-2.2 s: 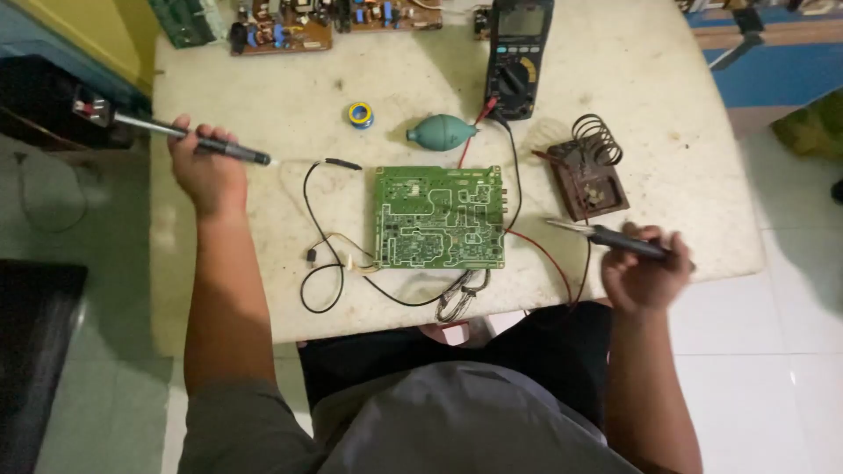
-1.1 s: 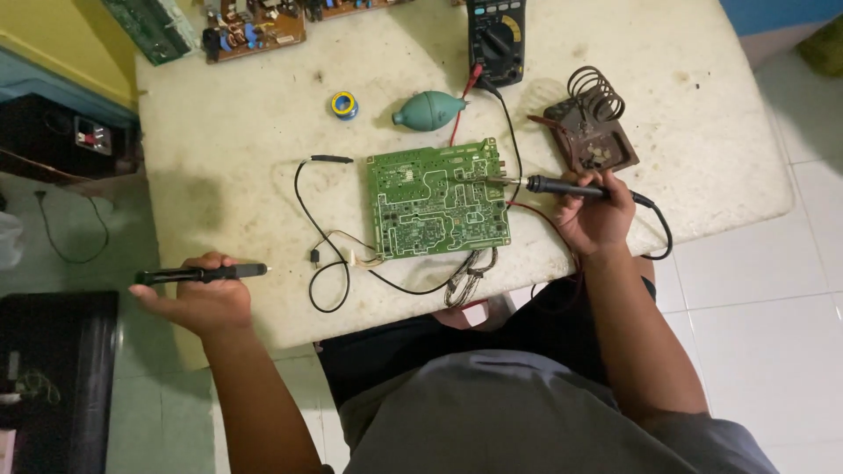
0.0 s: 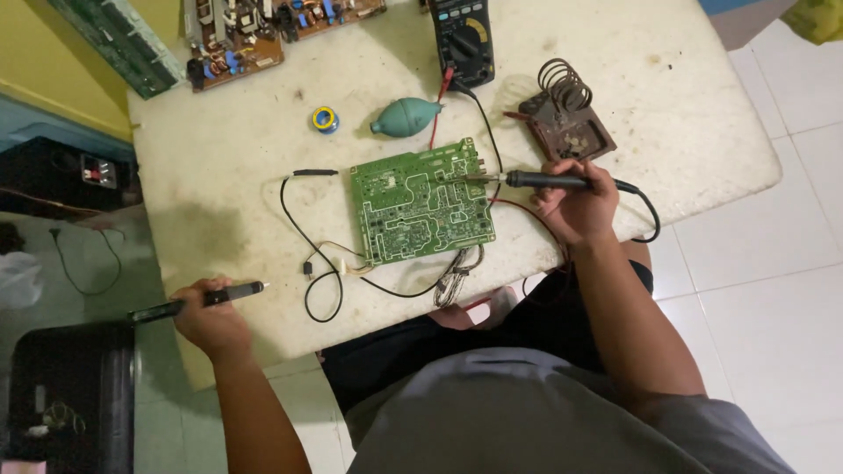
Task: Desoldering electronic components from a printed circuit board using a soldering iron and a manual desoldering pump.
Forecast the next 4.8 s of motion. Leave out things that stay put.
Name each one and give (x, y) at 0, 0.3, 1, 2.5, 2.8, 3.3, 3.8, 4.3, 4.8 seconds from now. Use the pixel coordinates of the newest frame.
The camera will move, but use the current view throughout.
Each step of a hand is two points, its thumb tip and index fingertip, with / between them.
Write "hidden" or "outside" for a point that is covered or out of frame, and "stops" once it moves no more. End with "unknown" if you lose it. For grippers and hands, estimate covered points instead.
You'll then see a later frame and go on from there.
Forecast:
black desoldering pump: (198, 302) (191, 319) (365, 227) (377, 222) (377, 221) (243, 284) (220, 315) (227, 307) (213, 330)
black corded soldering iron: (533, 179) (586, 197) (521, 218) (532, 218) (532, 218) (533, 214) (531, 213) (532, 213) (508, 242)
left hand: (189, 286)/(201, 293) (183, 307)/(181, 314) (362, 220)/(362, 219) (380, 216)/(381, 214) (384, 215)/(385, 214) (214, 308)/(258, 280) (178, 334)/(238, 303) (232, 309)/(234, 304) (203, 321)/(198, 327)
right hand: (588, 164)/(556, 168) (606, 204)/(593, 190) (539, 218)/(541, 216) (543, 220)/(549, 220) (542, 219)/(549, 220) (554, 218)/(556, 218) (553, 217)/(555, 218) (553, 217)/(554, 217) (518, 239)/(516, 237)

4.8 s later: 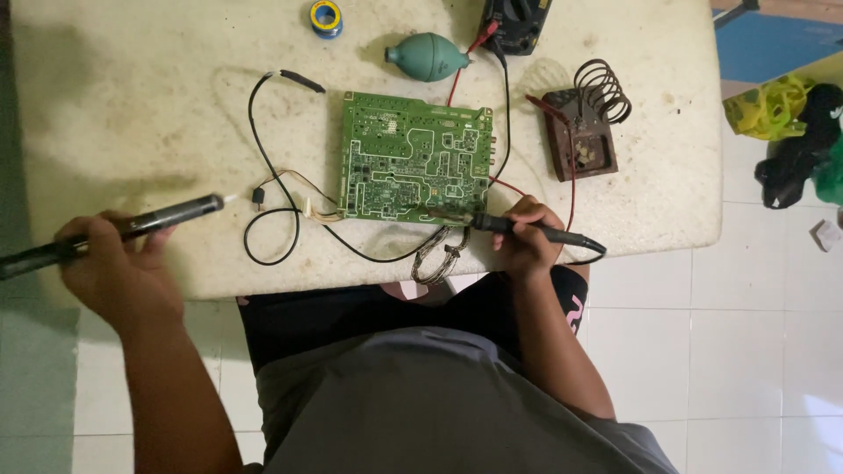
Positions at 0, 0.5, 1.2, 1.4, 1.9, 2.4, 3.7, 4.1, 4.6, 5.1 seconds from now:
black desoldering pump: (116, 234) (324, 206) (331, 209) (335, 210) (333, 213) (230, 229) (247, 225) (224, 239) (282, 217) (298, 214)
black corded soldering iron: (503, 226) (502, 217) (501, 216) (500, 215) (499, 216) (509, 212) (505, 208) (507, 209) (482, 208) (485, 221)
left hand: (102, 219)/(92, 224) (326, 197)/(318, 200) (339, 198)/(333, 200) (345, 200)/(337, 201) (344, 205)/(338, 205) (226, 227)/(228, 221) (248, 226)/(249, 215) (262, 240)/(241, 232) (277, 214)/(276, 205) (293, 211)/(292, 203)
right hand: (515, 226)/(514, 223) (520, 219)/(521, 218) (511, 218)/(515, 219) (507, 219)/(513, 219) (509, 219)/(513, 218) (526, 214)/(527, 214) (523, 213)/(523, 210) (524, 212)/(526, 209) (488, 215)/(491, 205) (485, 227)/(492, 220)

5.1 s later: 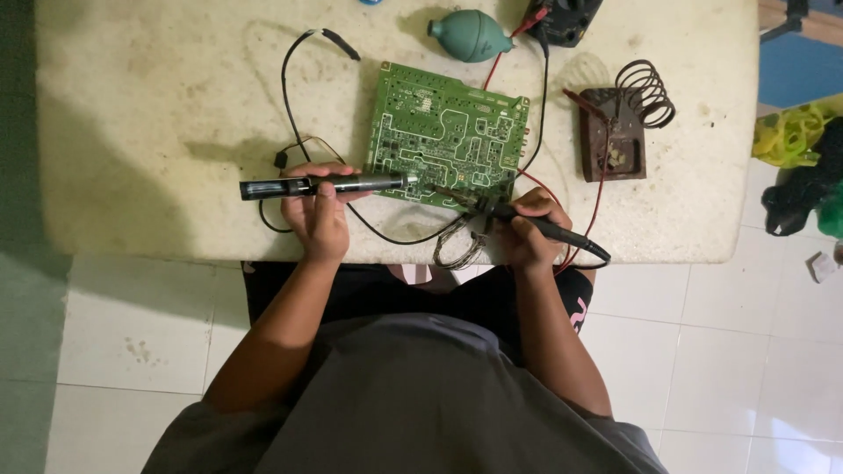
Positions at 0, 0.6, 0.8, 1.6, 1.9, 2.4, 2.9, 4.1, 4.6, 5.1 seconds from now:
black desoldering pump: (327, 186) (333, 193) (338, 195) (247, 206) (144, 195) (176, 188) (165, 171) (379, 187) stops
black corded soldering iron: (510, 215) (508, 213) (507, 214) (510, 209) (510, 210) (509, 208) (511, 207) (536, 225) stops
left hand: (323, 182)/(321, 174) (338, 191)/(331, 179) (344, 196)/(338, 184) (265, 192)/(259, 191) (81, 222)/(171, 189) (111, 182)/(214, 184) (166, 177)/(174, 174) (372, 181)/(371, 176) stops
right hand: (510, 221)/(517, 215) (509, 219)/(518, 215) (509, 218)/(518, 212) (523, 216)/(527, 212) (524, 215)/(527, 212) (524, 216)/(526, 213) (524, 213)/(527, 210) (551, 234)/(554, 227) stops

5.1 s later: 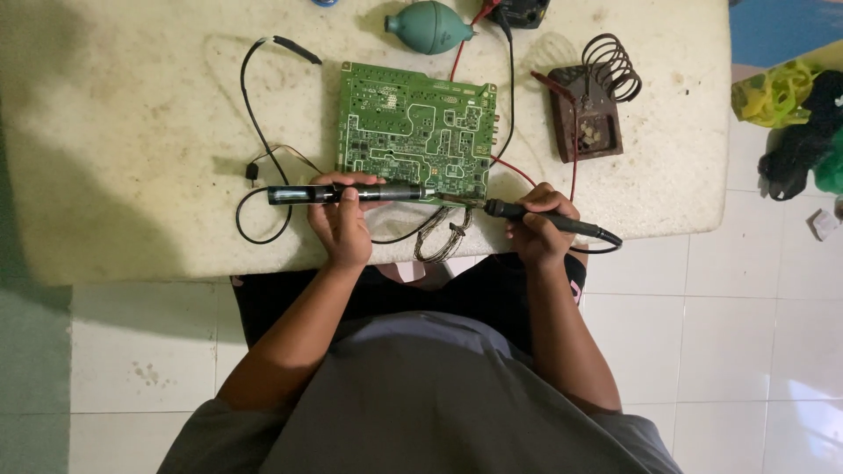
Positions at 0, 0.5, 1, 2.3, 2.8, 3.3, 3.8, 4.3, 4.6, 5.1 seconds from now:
black desoldering pump: (350, 194) (351, 193) (351, 193) (346, 192) (310, 190) (252, 227) (256, 210) (241, 201) (236, 204) (203, 218)
left hand: (345, 187)/(345, 183) (347, 186)/(346, 182) (350, 187)/(348, 183) (346, 186)/(347, 184) (302, 190)/(300, 183) (178, 261)/(273, 232) (203, 207)/(274, 208) (227, 192)/(248, 192) (216, 197)/(242, 196) (195, 206)/(191, 203)

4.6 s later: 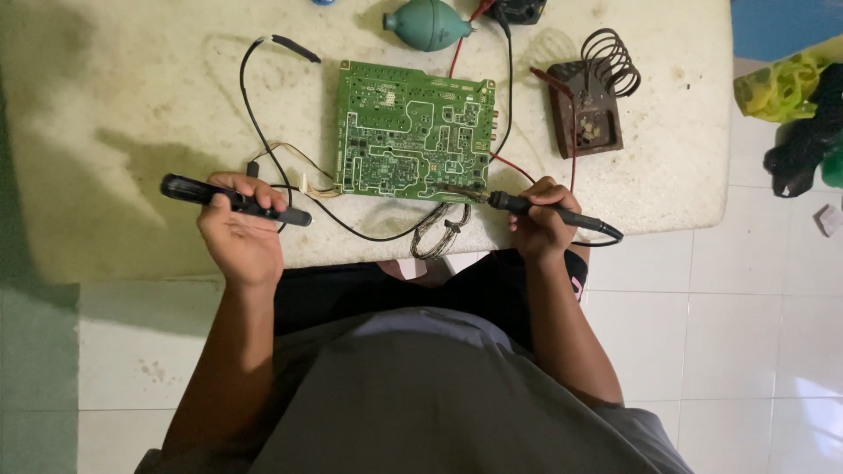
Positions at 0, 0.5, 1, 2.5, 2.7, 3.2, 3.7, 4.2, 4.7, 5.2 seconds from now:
black desoldering pump: (237, 201) (205, 215) (311, 176) (355, 137) (356, 137) (296, 143) (120, 201) (147, 186) (129, 182) (109, 193)
black corded soldering iron: (515, 204) (514, 206) (518, 188) (512, 173) stops
left hand: (217, 194)/(243, 193) (197, 203)/(193, 200) (308, 165)/(302, 164) (364, 126)/(357, 127) (365, 125)/(357, 128) (297, 130)/(294, 132) (50, 226)/(148, 197) (66, 175)/(169, 179) (129, 180)/(140, 178) (131, 192)/(118, 183)
right hand: (531, 212)/(533, 207) (531, 213)/(531, 207) (525, 196)/(529, 186) (512, 180)/(521, 178) (511, 178)/(521, 179) (528, 176)/(537, 176) stops

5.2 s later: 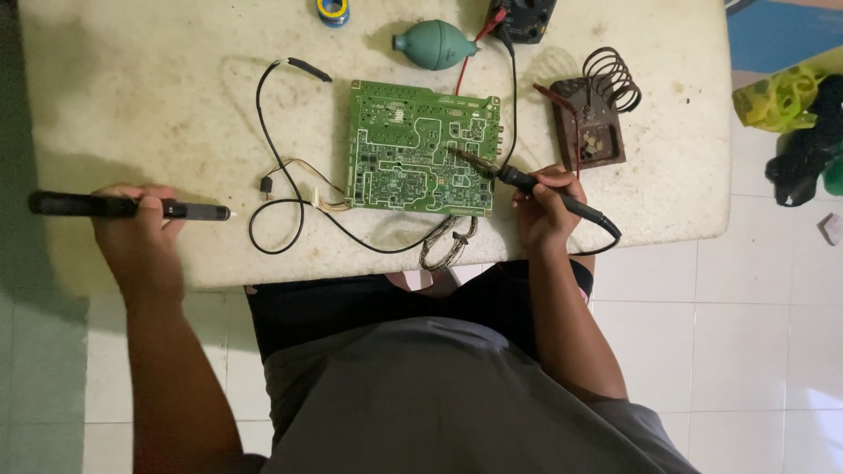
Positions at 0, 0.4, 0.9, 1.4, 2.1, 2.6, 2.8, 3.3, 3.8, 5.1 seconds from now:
black desoldering pump: (132, 207) (153, 206) (280, 152) (287, 159) (286, 162) (286, 165) (265, 158) (284, 146) (290, 141) (164, 180)
black corded soldering iron: (523, 182) (514, 167) (464, 179) (467, 184) (463, 184) (463, 185) (463, 186) (461, 184) (462, 184) (512, 172)
left hand: (151, 206)/(140, 198) (139, 208)/(138, 195) (268, 139)/(265, 139) (269, 150)/(270, 149) (270, 154)/(269, 153) (273, 154)/(270, 153) (259, 146)/(256, 146) (298, 136)/(289, 137) (306, 130)/(298, 131) (155, 171)/(152, 164)
right hand: (537, 190)/(540, 189) (526, 175)/(529, 169) (468, 181)/(474, 174) (461, 187)/(467, 180) (460, 185)/(465, 180) (457, 185)/(463, 179) (456, 186)/(462, 178) (459, 185)/(464, 179) (457, 187)/(463, 179) (522, 177)/(524, 173)

